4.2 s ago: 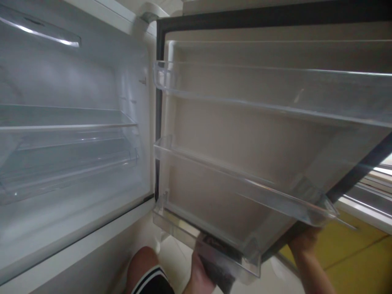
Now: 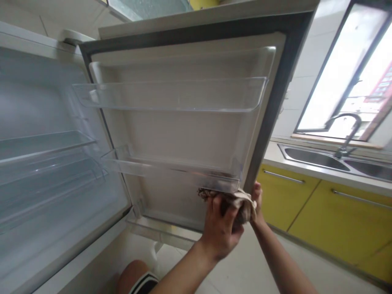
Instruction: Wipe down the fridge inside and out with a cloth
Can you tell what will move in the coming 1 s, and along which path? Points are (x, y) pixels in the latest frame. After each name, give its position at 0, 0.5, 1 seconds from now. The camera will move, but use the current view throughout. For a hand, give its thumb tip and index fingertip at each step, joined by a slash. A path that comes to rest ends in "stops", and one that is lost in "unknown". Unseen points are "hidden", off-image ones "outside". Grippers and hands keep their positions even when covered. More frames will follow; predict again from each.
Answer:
brown and cream cloth: (232, 206) (234, 201) (198, 224)
fridge door with clear shelves: hidden (176, 143) (189, 146)
left hand: (239, 221)/(243, 202) (247, 219)/(252, 207) (194, 235)/(202, 234)

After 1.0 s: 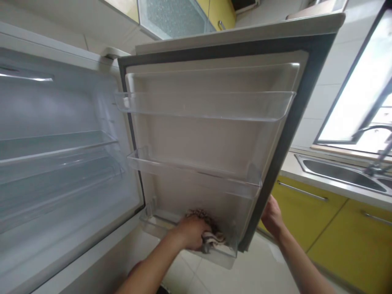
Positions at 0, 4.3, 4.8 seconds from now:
brown and cream cloth: (207, 231) (241, 185) (155, 159)
left hand: (203, 242)/(211, 242) (284, 205)/(248, 180) (172, 145)/(155, 160)

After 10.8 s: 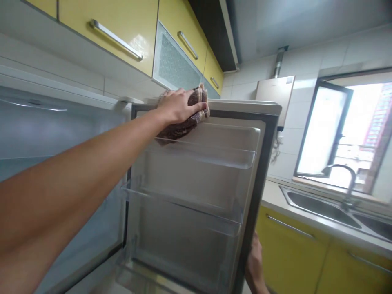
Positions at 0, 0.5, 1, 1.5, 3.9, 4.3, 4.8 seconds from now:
brown and cream cloth: (186, 116) (167, 117) (146, 119) hidden hidden (188, 141) (163, 98)
fridge door with clear shelves: (190, 196) (188, 200) (194, 195) (198, 196) (186, 184) stops
right hand: (255, 233)/(245, 227) (254, 231)/(242, 227) (252, 232)/(244, 236) (252, 232)/(244, 237) unknown

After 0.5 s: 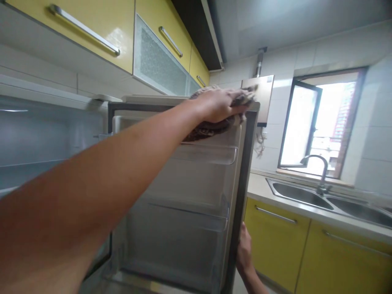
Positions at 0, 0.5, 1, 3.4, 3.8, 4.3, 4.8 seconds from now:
brown and cream cloth: (147, 115) (123, 117) hidden hidden (172, 139) (142, 94) (228, 116)
fridge door with clear shelves: (178, 200) (184, 195) (188, 195) (172, 184) (170, 182) (172, 182) (167, 182)
right hand: (243, 224)/(231, 221) (241, 225)/(234, 229) (240, 224)/(234, 230) unknown

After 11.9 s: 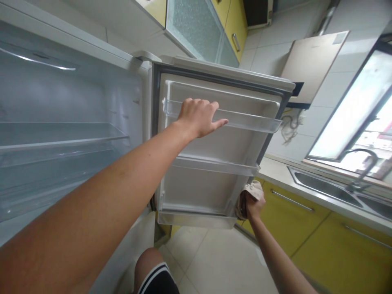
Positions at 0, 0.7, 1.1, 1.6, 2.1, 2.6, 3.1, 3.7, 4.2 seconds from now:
brown and cream cloth: (249, 199) (283, 142) (239, 228) (231, 191) (205, 181) (220, 192) (251, 172) (190, 160) (187, 161)
left hand: (227, 120)/(213, 114) (225, 120)/(209, 114) (227, 120)/(213, 113) (207, 153)/(215, 134) (180, 220)/(182, 208) (176, 216)/(181, 208) (170, 220)/(177, 212) (168, 221)/(175, 215) (167, 220)/(174, 217)
right hand: (247, 188)/(253, 187) (269, 151)/(278, 144) (240, 216)/(236, 205) (228, 197)/(219, 191) (198, 188)/(193, 191) (224, 199)/(215, 197) (223, 157)/(229, 160) (179, 154)/(175, 144) (178, 160)/(179, 160)

